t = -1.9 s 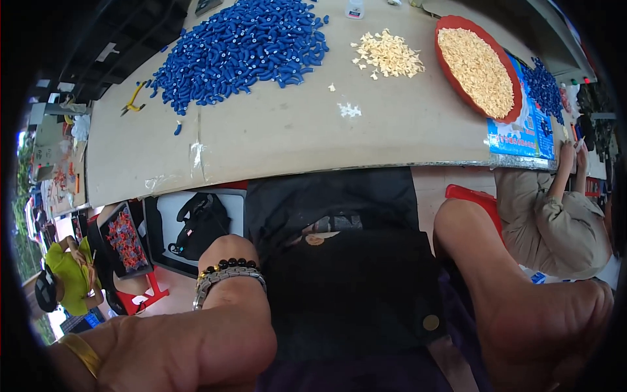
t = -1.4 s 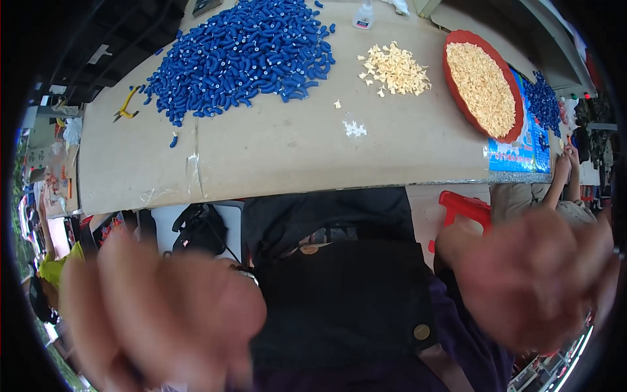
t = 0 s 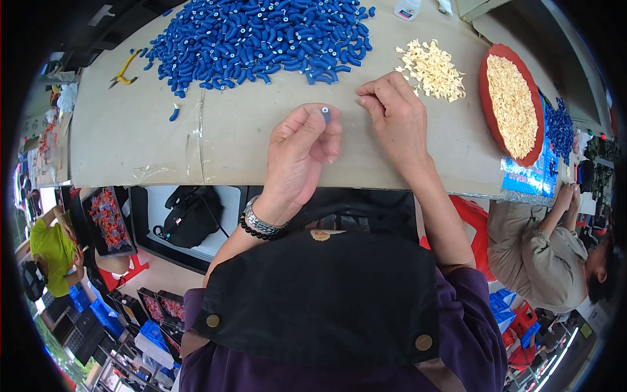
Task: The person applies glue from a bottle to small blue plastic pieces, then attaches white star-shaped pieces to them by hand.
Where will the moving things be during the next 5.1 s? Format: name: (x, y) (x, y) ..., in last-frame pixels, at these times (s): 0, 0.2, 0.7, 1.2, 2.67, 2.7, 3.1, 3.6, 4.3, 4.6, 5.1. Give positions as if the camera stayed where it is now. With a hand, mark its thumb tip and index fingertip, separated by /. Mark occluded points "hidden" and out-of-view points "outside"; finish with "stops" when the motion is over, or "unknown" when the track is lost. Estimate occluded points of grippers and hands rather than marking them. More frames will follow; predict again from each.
small curved blue plastic piece: (325, 113) (325, 113) (328, 111) (338, 117) (365, 124) (366, 124) (348, 119) (329, 119) (332, 126) (333, 132) (335, 134)
small translucent glue bottle with label: (408, 9) (408, 9) (408, 9) (408, 9) (408, 9) (408, 9) (408, 9) (408, 7) (420, 135) (419, 154) (399, 157)
left hand: (317, 109)/(333, 114) (316, 108)/(335, 114) (319, 105)/(336, 112) (337, 122)/(336, 115) (359, 129)/(356, 115) (358, 130)/(356, 116) (344, 119)/(345, 106) (323, 117)/(330, 111) (326, 124)/(337, 122) (325, 131)/(339, 130) (327, 132)/(339, 129)
right hand: (364, 100)/(367, 95) (366, 98)/(367, 92) (373, 95)/(374, 92) (407, 62)/(410, 56) (364, 126)/(364, 114) (364, 127)/(364, 114) (360, 133)/(358, 115) (402, 15)/outside (410, 145)/(431, 119) (416, 159)/(430, 147) (396, 161)/(405, 157)

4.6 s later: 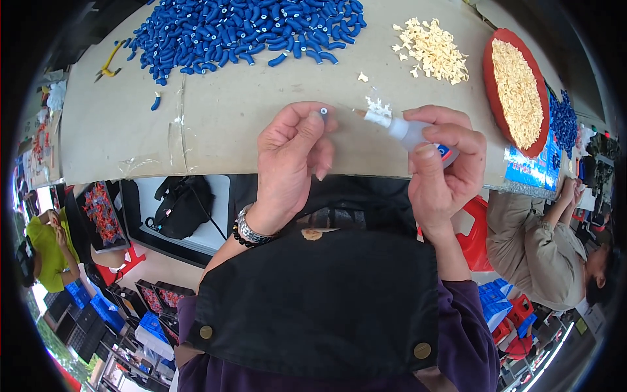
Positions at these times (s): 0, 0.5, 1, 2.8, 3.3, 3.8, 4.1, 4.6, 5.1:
small curved blue plastic piece: (323, 114) (325, 115) (324, 116) (325, 116) (324, 116) (325, 117) (322, 112) (307, 120) (276, 119)
small translucent glue bottle with label: (419, 137) (395, 140) (392, 141) (386, 139) (386, 139) (385, 139) (386, 131) (428, 22) outside
left hand: (314, 113)/(330, 111) (316, 113)/(330, 110) (315, 114)/(329, 111) (315, 113)/(330, 112) (315, 113)/(330, 112) (314, 114)/(329, 113) (313, 111)/(328, 109) (301, 119)/(311, 114) (268, 119)/(273, 112)
right hand: (416, 143)/(432, 130) (393, 145)/(403, 141) (389, 145)/(396, 141) (384, 144)/(391, 138) unknown

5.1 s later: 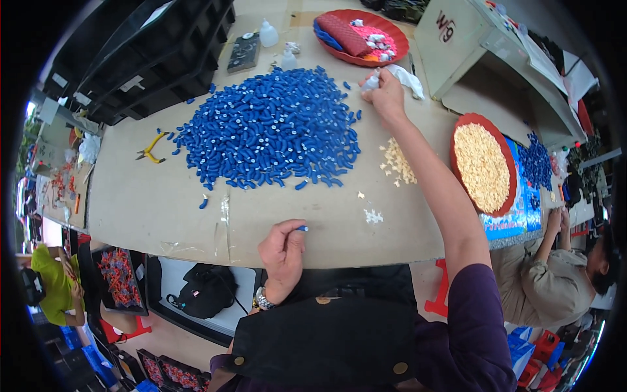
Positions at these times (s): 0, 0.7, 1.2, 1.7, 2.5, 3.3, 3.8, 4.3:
orange lighter: hidden (374, 59) (375, 53) (410, 68) (400, 72) stops
right hand: (363, 93)/(367, 79) (385, 52)/(378, 49) (384, 49)/(380, 44) (407, 79)/(408, 70) (384, 75)/(404, 77) stops

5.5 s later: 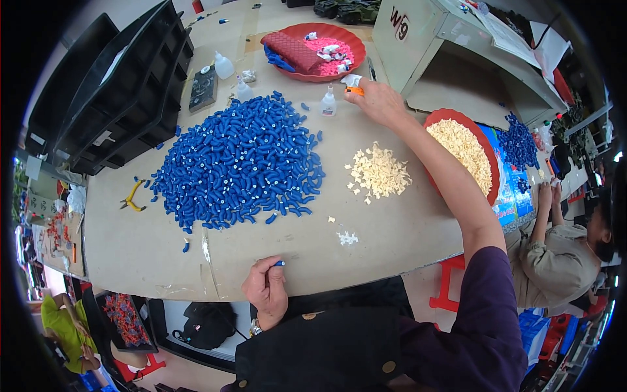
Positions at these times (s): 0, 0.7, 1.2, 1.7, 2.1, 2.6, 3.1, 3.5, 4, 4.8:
small curved blue plastic piece: (279, 264) (282, 261) (282, 262) (279, 263) (278, 265) (278, 263) (278, 263) (276, 264) (301, 227) hidden
small translucent glue bottle with label: (328, 103) (329, 103) (366, 80) (389, 79) (388, 79) (387, 78) (388, 78) (386, 79) (354, 129) (343, 189)
orange lighter: (356, 90) (351, 94) (348, 97) (348, 97) (348, 97) (348, 97) (348, 97) (348, 97) (348, 97) (338, 93)
left hand: (276, 264)/(276, 258) (279, 262)/(278, 257) (278, 263)/(277, 258) (276, 264)/(276, 258) (276, 265)/(274, 258) (275, 265)/(274, 257) (276, 264)/(275, 259) (274, 265)/(274, 259) (283, 198)/(297, 208) (341, 196)/(340, 194)
right hand: (347, 92)/(364, 92) (331, 110)/(333, 92) (366, 86)/(365, 72) (394, 82)/(396, 72) (394, 82)/(395, 72) (394, 81)/(394, 72) (394, 81)/(395, 74) (394, 82)/(395, 74) (353, 128)/(351, 112) (338, 92)/(343, 85)

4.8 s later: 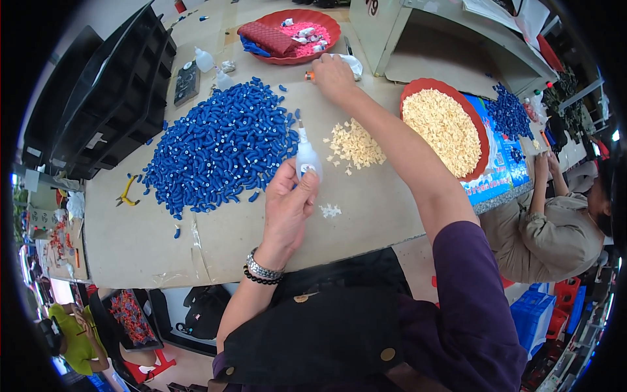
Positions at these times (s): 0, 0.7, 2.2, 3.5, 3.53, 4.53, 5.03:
small translucent glue bottle with label: (308, 160) (415, 266) (391, 246) (391, 247) (391, 247) (393, 248) (410, 290)
orange lighter: (311, 74) (466, 242) (420, 250) (419, 250) (419, 249) (446, 265) (354, 95)
left hand: (311, 170)/(312, 168) (414, 275)/(414, 269) (392, 254)/(390, 245) (391, 254)/(390, 246) (391, 254)/(389, 246) (393, 255)/(393, 247) (408, 299)/(411, 288)
right hand: (311, 74)/(316, 67) (478, 230)/(451, 234) (426, 241)/(416, 253) (426, 242)/(416, 253) (425, 242)/(416, 253) (446, 262)/(440, 257) (359, 104)/(358, 91)

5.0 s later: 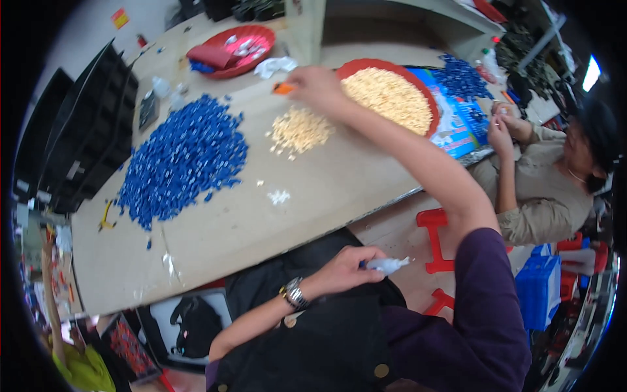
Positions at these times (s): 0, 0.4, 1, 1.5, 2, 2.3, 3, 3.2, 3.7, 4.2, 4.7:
small curved blue plastic piece: hidden hidden (284, 258) (299, 261) (313, 263) (320, 265) (322, 266) stops
small translucent glue bottle with label: (384, 266) (309, 248) (301, 244) (376, 236) (421, 227) (428, 223) stops
orange lighter: (284, 89) (259, 97) stops
left hand: (383, 276)/(385, 264) (315, 259)/(311, 239) (308, 255)/(292, 233) (340, 261)/(326, 237) (339, 260)/(335, 247) (346, 263)/(340, 251) (347, 265)/(342, 254) stops
right hand: (291, 96)/(289, 85) (255, 99)/(257, 91) (305, 267)/(295, 235) (368, 247)/(360, 227) (419, 233)/(423, 223) (428, 228)/(433, 220) (430, 229)/(434, 223) (431, 229)/(434, 223) (433, 229)/(435, 223) stops

